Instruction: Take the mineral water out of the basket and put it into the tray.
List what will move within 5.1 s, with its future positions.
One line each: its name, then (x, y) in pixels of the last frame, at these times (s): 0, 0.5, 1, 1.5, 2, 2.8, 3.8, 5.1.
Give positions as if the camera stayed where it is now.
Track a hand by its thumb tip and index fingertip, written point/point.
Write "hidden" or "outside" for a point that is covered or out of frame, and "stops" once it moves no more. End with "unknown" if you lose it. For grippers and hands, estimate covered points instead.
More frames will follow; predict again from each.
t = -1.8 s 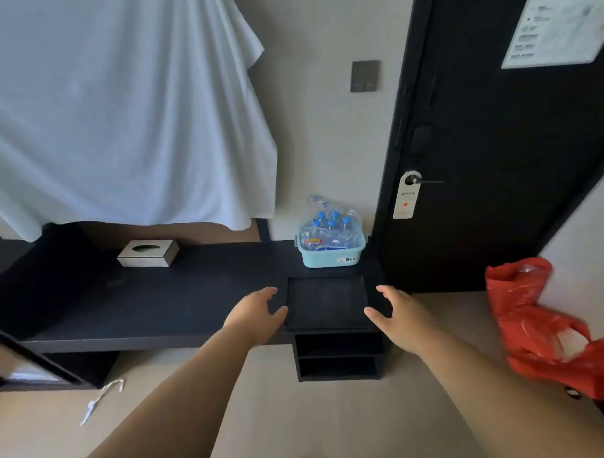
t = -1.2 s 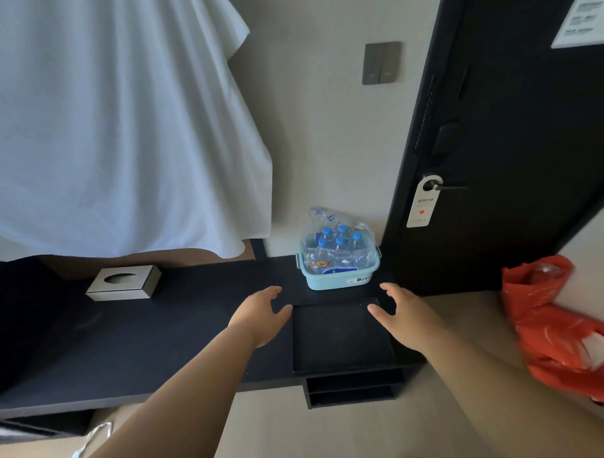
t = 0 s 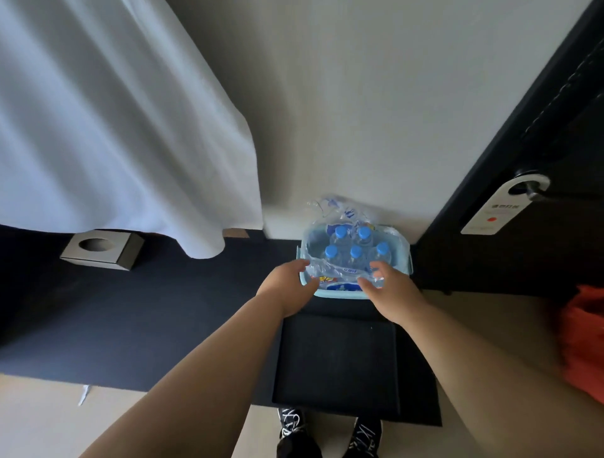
blue-capped water bottle: (330, 267) (332, 265) (334, 267) (339, 249) (315, 306) (313, 354) stops
blue-capped water bottle: (355, 267) (354, 267) (353, 268) (362, 250) (345, 300) (336, 356) (334, 366) (334, 366)
left hand: (318, 278)/(310, 260) (333, 252)/(332, 246) (331, 253)/(331, 254) (344, 230)/(342, 219) (327, 265)/(323, 261) (322, 314)/(311, 323) (332, 258)/(329, 254) (348, 224)/(344, 212)
right hand: (359, 278)/(370, 263) (356, 255)/(363, 242) (352, 254)/(358, 250) (361, 228)/(372, 223) (338, 266)/(356, 265) (331, 314)/(345, 320) (363, 259)/(365, 262) (367, 227)/(374, 216)

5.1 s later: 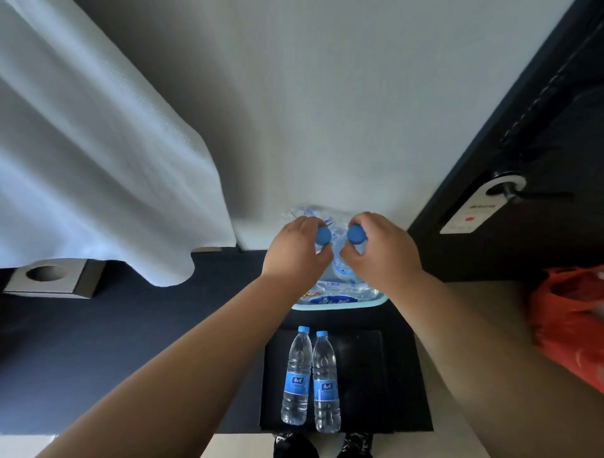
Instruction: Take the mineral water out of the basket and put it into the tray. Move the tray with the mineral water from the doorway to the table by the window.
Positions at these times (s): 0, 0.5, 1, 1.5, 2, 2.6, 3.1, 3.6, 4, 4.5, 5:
black rectangular tray: (327, 380) (327, 380) (327, 380) (327, 380) (327, 380) (325, 377) (325, 375) (328, 379) (329, 382) (331, 356) (295, 339)
blue-capped water bottle: (297, 378) (297, 378) (297, 378) (297, 378) (297, 378) (297, 378) (297, 378) (291, 372) (293, 372) (286, 369) (207, 411)
blue-capped water bottle: (326, 384) (326, 384) (326, 384) (326, 384) (326, 384) (326, 384) (326, 384) (313, 379) (316, 381) (322, 372) (270, 396)
blue-capped water bottle: (323, 257) (337, 332) (343, 388) (345, 384) (341, 374) (337, 373) (337, 373) (340, 378) (346, 378) (356, 344) (321, 313)
blue-capped water bottle: (348, 259) (371, 339) (374, 385) (373, 383) (374, 382) (365, 382) (365, 382) (367, 386) (374, 388) (395, 353) (377, 313)
left hand: (326, 242)/(321, 229) (352, 316)/(337, 308) (351, 363)/(341, 360) (352, 338)/(336, 348) (335, 359)/(335, 362) (264, 374)/(258, 380) (264, 369)/(258, 374) (264, 373)/(261, 383) (260, 371)/(258, 381) (240, 350)/(237, 367) (159, 367)/(164, 390)
right hand: (347, 243)/(354, 231) (355, 318)/(368, 312) (362, 360)/(370, 359) (360, 339)/(371, 343) (365, 343)/(372, 343) (383, 380)/(392, 388) (381, 367)/(389, 375) (389, 371)/(395, 381) (394, 373)/(398, 387) (410, 331)/(414, 347) (387, 276)/(393, 297)

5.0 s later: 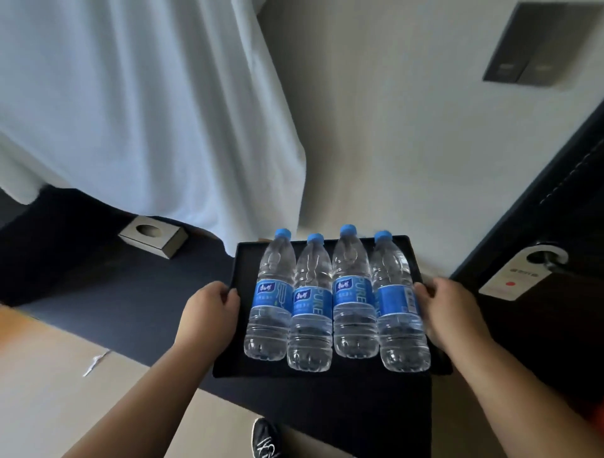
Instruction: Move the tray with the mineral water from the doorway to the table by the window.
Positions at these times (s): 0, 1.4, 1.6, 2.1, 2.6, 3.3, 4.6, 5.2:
black rectangular tray: (328, 306) outside outside outside outside outside outside outside
blue-capped water bottle: (273, 297) outside outside outside outside outside outside outside
blue-capped water bottle: (311, 305) outside outside outside outside outside outside outside
blue-capped water bottle: (353, 294) outside outside outside outside outside outside outside
blue-capped water bottle: (398, 303) outside outside outside outside outside outside outside
left hand: (231, 290)/(229, 305) outside outside outside outside outside outside outside
right hand: (413, 281)/(415, 300) outside outside outside outside outside outside outside

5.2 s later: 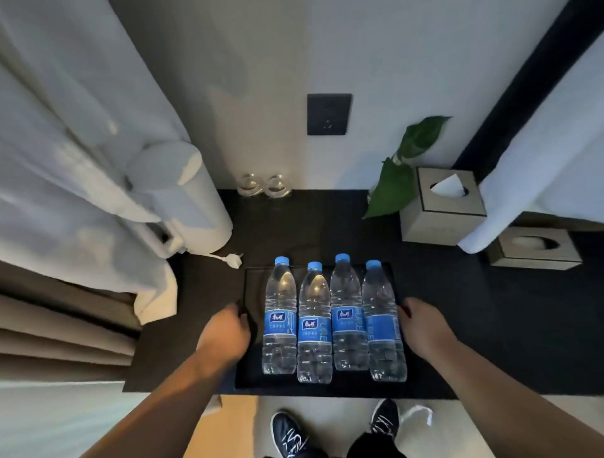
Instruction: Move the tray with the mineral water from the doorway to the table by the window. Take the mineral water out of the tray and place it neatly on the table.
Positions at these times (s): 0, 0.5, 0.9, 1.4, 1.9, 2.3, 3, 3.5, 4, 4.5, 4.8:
blue-capped water bottle: (280, 318) (286, 322) (282, 324) (282, 324) (282, 327) (283, 329) (272, 345) (298, 290) (313, 226) (309, 186) (315, 179)
blue-capped water bottle: (314, 326) (318, 330) (315, 332) (315, 332) (314, 333) (316, 334) (327, 341) (333, 294) (361, 224) (348, 185) (345, 176)
left hand: (242, 314)/(241, 320) (245, 317)/(240, 312) (245, 318)/(239, 315) (264, 286)/(251, 298) (288, 265)/(272, 267) (293, 265)/(279, 267) (284, 281)/(263, 286) (307, 264)/(295, 256) (315, 201)/(309, 186) (315, 160)/(310, 149) (319, 157)/(313, 150)
right hand: (394, 305)/(400, 320) (397, 312)/(406, 326) (396, 311)/(404, 325) (384, 285)/(388, 296) (301, 271)/(322, 271) (296, 272)/(319, 280) (320, 279)/(336, 288) (329, 268)/(341, 259) (348, 199)/(349, 189) (343, 163)/(344, 156) (343, 155)/(345, 148)

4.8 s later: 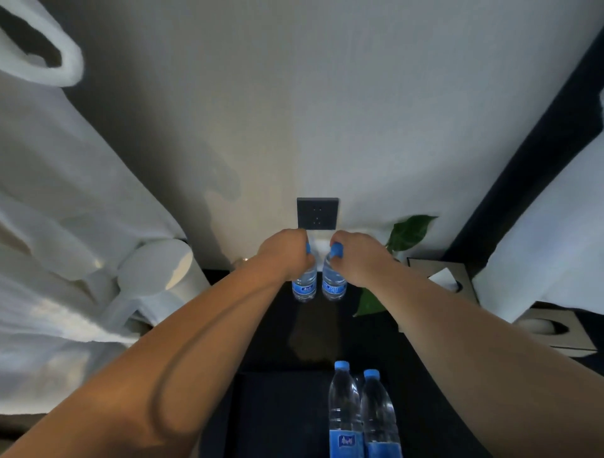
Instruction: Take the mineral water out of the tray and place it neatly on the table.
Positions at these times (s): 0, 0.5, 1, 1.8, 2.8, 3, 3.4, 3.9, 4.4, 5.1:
blue-capped water bottle: (305, 277) (307, 276) (308, 269) (308, 269) (308, 269) (308, 269) (308, 269) (308, 269) (308, 269) (309, 262)
blue-capped water bottle: (334, 276) (332, 274) (337, 267) (337, 267) (337, 267) (337, 267) (337, 267) (337, 267) (337, 267) (333, 262)
blue-capped water bottle: (345, 425) (345, 425) (345, 425) (344, 440) (313, 329) (308, 311) (309, 305) (308, 302) stops
blue-capped water bottle: (380, 432) (380, 432) (380, 432) (382, 453) (346, 327) (339, 308) (337, 303) (334, 299) stops
left hand: (309, 255)/(303, 246) (310, 254)/(305, 245) (320, 331)/(311, 318) (351, 364)/(332, 364) (327, 301)/(312, 296) (316, 284)/(304, 280) (317, 277)/(303, 276) (319, 274)/(303, 273) (315, 254)/(297, 263) (309, 245)/(307, 234)
right hand: (333, 254)/(334, 245) (334, 252)/(334, 241) (342, 329)/(338, 309) (356, 375)/(379, 379) (343, 307)/(352, 299) (338, 288)/(340, 276) (332, 282)/(335, 271) (330, 278)/(334, 264) (331, 257)/(343, 261) (337, 246)/(335, 238)

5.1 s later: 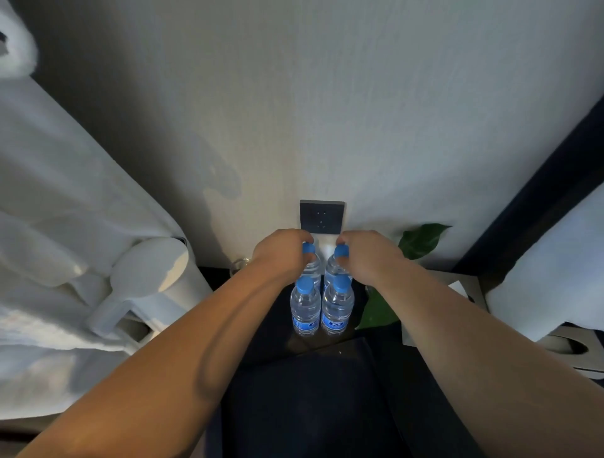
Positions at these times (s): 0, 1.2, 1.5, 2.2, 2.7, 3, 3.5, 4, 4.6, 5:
right hand: (341, 253)/(339, 243) (338, 245)/(342, 235) (335, 243)/(341, 236) (332, 244)/(336, 235) (331, 245)/(335, 235) (333, 244)/(337, 237) (332, 240)/(349, 234) (332, 242)/(342, 236) stops

